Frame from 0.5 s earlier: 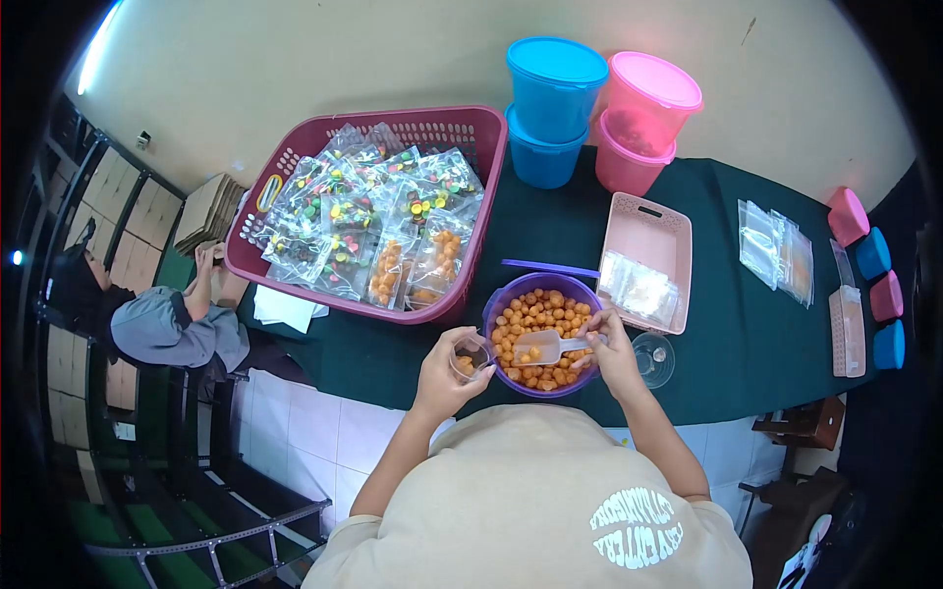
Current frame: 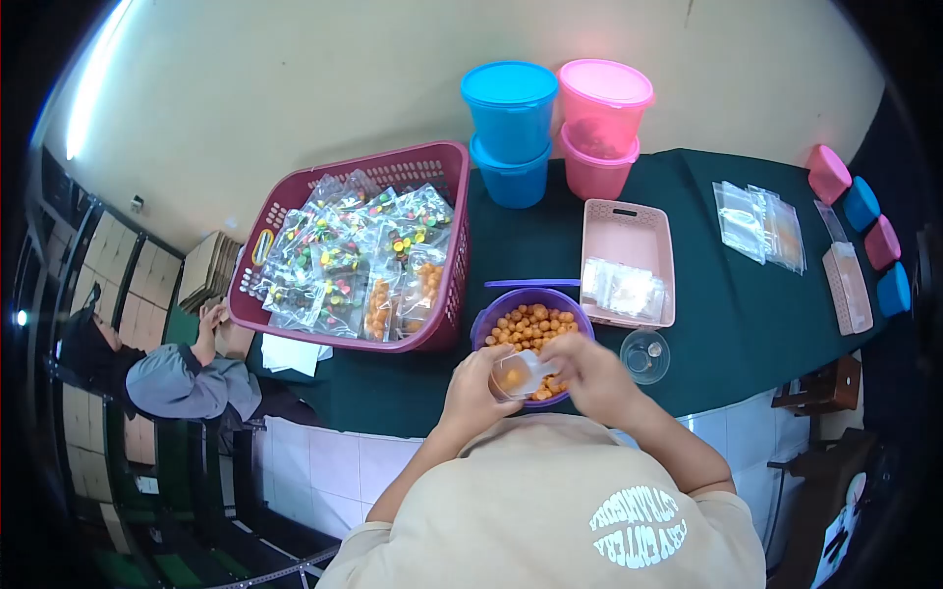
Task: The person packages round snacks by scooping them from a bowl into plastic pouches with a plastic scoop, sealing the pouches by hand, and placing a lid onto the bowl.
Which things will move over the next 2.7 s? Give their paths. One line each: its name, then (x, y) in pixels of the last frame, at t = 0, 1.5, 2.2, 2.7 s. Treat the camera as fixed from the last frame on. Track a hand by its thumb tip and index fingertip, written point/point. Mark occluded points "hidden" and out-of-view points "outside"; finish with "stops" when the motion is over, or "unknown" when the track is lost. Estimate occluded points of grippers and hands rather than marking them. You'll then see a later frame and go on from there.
clear plastic scoop: (528, 370) (655, 351) stops
clear plastic pouch with orange snacks: (510, 378) (428, 394) (443, 376) (482, 385)
round purple lid: (532, 283) (517, 284) (535, 340) (540, 340)
left hand: (519, 397)/(507, 350) (435, 407)/(418, 353) (464, 383)/(431, 356) (504, 399)/(468, 361)
right hand: (564, 363)/(552, 356) (554, 281)/(556, 278) (556, 402)/(555, 395) (563, 398)/(562, 390)

